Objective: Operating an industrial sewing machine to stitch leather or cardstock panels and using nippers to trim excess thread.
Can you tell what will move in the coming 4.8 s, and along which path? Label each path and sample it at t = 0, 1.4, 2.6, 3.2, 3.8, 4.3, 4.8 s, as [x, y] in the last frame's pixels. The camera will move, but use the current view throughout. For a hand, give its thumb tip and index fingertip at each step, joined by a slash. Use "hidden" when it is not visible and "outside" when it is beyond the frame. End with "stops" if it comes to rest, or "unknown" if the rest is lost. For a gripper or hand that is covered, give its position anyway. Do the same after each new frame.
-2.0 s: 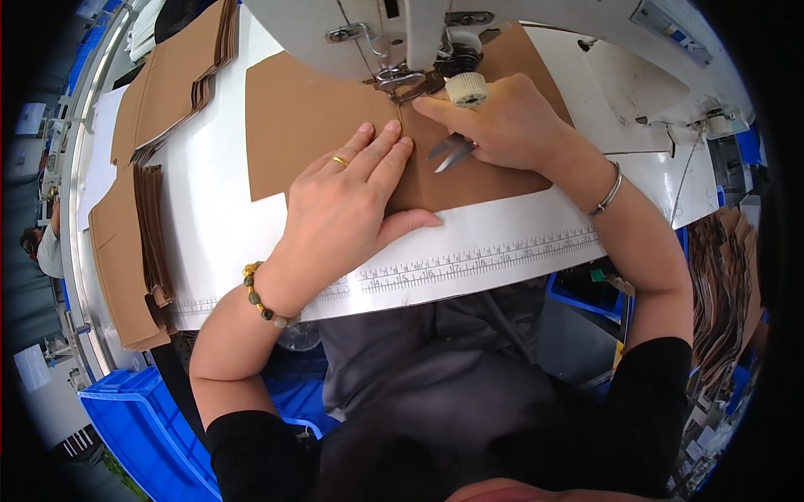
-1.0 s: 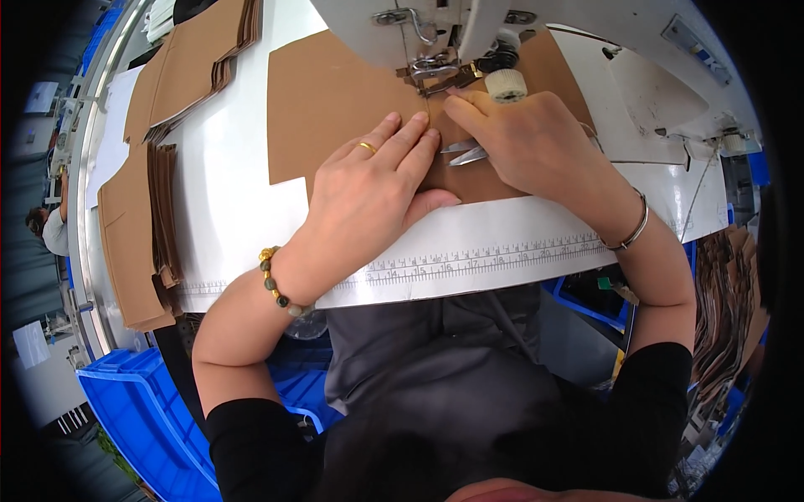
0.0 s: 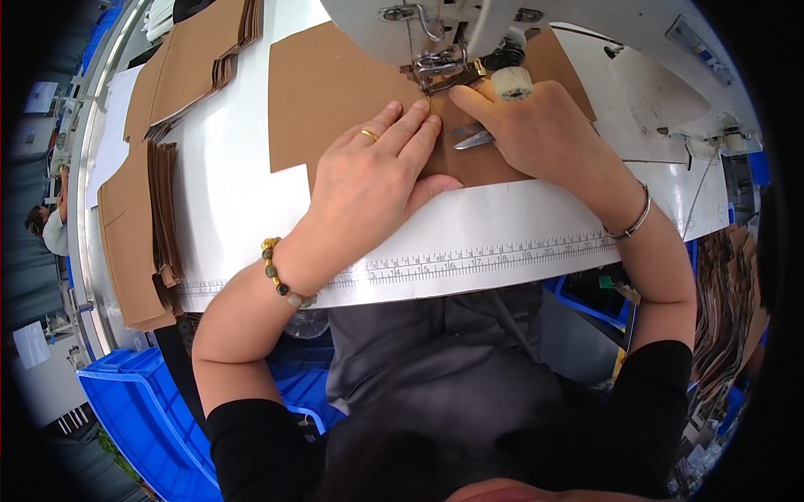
thread nippers with red and black handles: [479, 134] [428, 174] [408, 187] [387, 209] [382, 209] stops
brown leather panel: [430, 105] [345, 225] stops
left hand: [446, 183]/[427, 121] [361, 319]/[343, 272] [365, 222]/[351, 216] [335, 214]/[328, 204] [340, 215]/[330, 215] stops
right hand: [489, 113]/[479, 106] [444, 176]/[432, 151] [408, 199]/[416, 172] [395, 217]/[398, 197] [389, 215]/[389, 201] [388, 225]/[389, 208] [387, 223]/[388, 207]

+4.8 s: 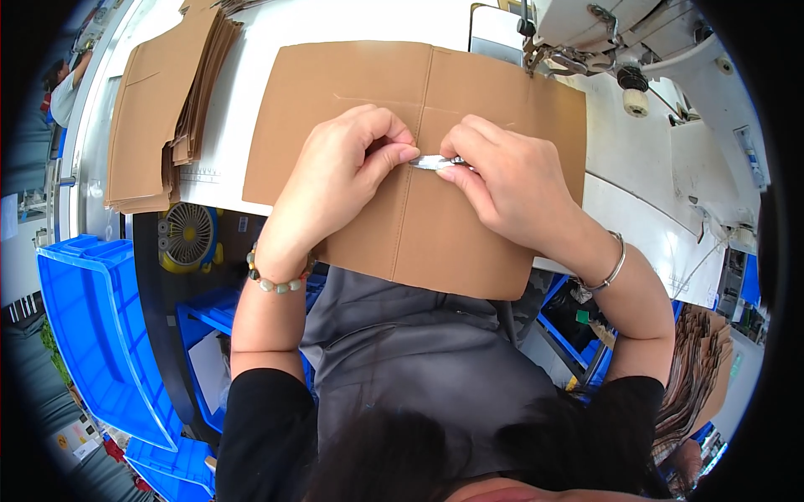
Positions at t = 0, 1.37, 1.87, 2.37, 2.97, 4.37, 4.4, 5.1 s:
thread nippers with red and black handles: [447, 161] [485, 122] [492, 107] [485, 108] [475, 114] [482, 196] [491, 193] [634, 195]
brown leather panel: [416, 159] [419, 165] [245, 76] [149, 114] [155, 106] stops
brown leather panel: outside outside outside outside outside [462, 21] [469, 29] [534, 98]
left hand: [409, 149]/[395, 149] [283, 225]/[310, 230] [80, 117]/[93, 95] [98, 167]/[99, 166] [234, 92]/[187, 63] [449, 120]/[454, 110] [456, 135]/[461, 124] [482, 193]/[501, 112]
right hand: [449, 173]/[459, 157] [475, 123]/[486, 116] [483, 119]/[491, 107] [477, 115]/[489, 100] [465, 125]/[478, 103] [486, 175]/[497, 163] [500, 171]/[507, 154] [640, 186]/[635, 157]

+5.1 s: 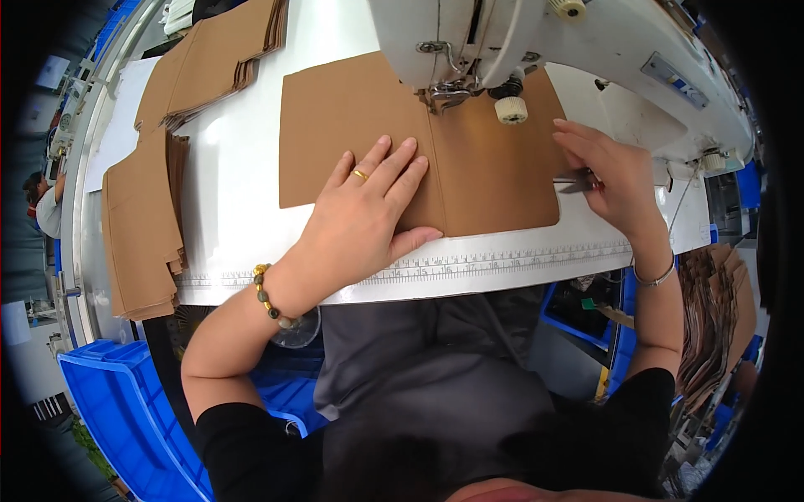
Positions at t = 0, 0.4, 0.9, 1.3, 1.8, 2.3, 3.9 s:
thread nippers with red and black handles: [579, 181] hidden hidden hidden hidden hidden [472, 153]
brown leather panel: [430, 144] [415, 134] [414, 132] [412, 136] [412, 135] [407, 134] [438, 131]
left hand: [428, 237]/[421, 158] [446, 216]/[438, 142] [457, 209]/[444, 142] [459, 206]/[442, 139] [461, 205]/[443, 139] [455, 204]/[441, 140] unknown

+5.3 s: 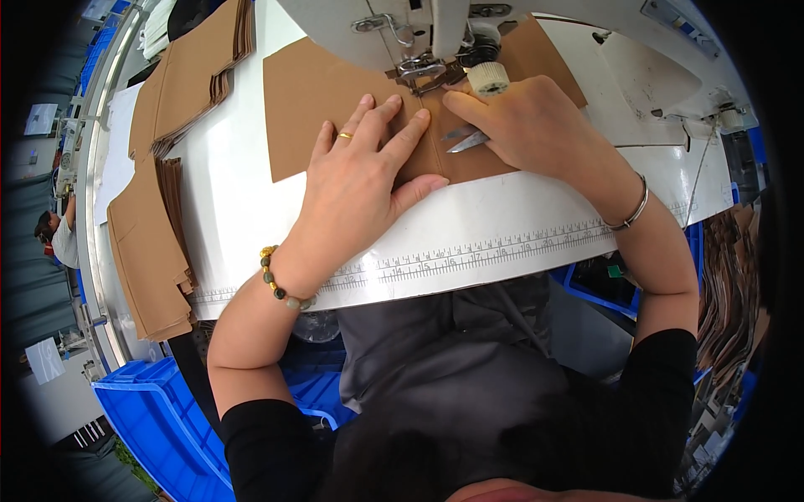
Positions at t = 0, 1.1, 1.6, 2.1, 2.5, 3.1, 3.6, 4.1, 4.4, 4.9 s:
thread nippers with red and black handles: [471, 138] [510, 119] [396, 157] [394, 173] [373, 194] [371, 198] [376, 186] [394, 158] [474, 170] [554, 149]
brown leather panel: [423, 103] [369, 142] [342, 216] stops
right hand: [476, 116]/[476, 110] [494, 136]/[491, 111] [405, 176]/[397, 151] [394, 183]/[403, 159] [377, 204]/[388, 183] [382, 206]/[386, 189] [381, 192]/[386, 179] [398, 163]/[402, 156] [478, 171]/[476, 154] [566, 159]/[556, 147]

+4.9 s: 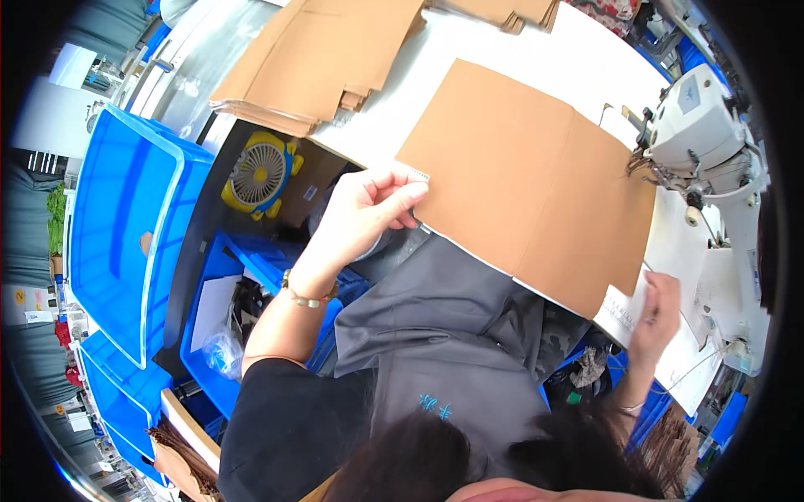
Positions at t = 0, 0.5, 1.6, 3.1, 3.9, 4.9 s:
thread nippers with red and black handles: [652, 275] [603, 291] [599, 295] [590, 295] [620, 288] hidden
brown leather panel: [540, 188] [553, 152] [341, 35] [354, 41] stops
brown leather panel: [496, 9] [496, 9] [496, 9] [573, 17] [634, 166] [640, 164]
left hand: [417, 186]/[422, 184] [463, 87]/[465, 55] outside [551, 76]/[548, 75] [542, 193]/[561, 142] [593, 243]/[617, 190]
right hand: [653, 286]/[653, 275] [610, 283]/[610, 247] [603, 292]/[608, 258] [593, 282]/[606, 261] [629, 281]/[629, 262] unknown

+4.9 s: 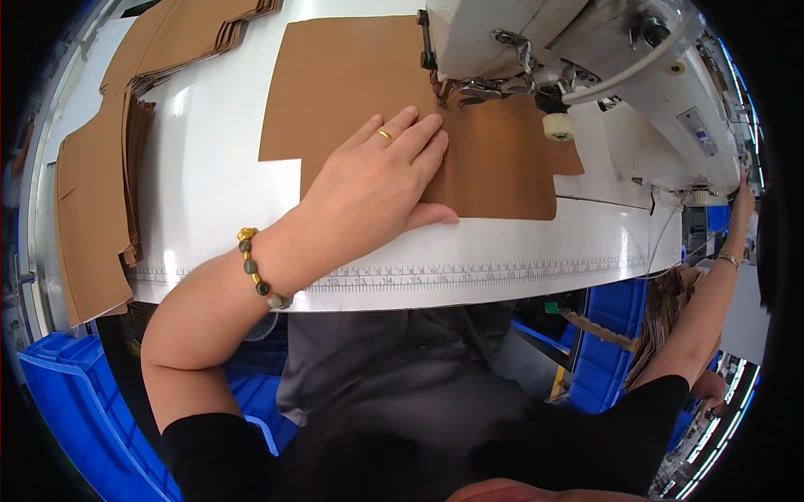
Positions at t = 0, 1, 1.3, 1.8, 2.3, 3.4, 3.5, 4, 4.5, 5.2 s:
thread nippers with red and black handles: hidden hidden hidden hidden hidden [484, 129] [481, 146] [479, 161] [473, 156] [469, 152]
right hand: [738, 165]/[736, 173] [736, 182]/[724, 187] [734, 184]/[721, 186] [734, 186]/[721, 188] [733, 183]/[720, 186] [482, 129]/[484, 101] [483, 135]/[480, 110] [470, 152]/[464, 112] [470, 151]/[466, 124] [478, 142]/[467, 124]

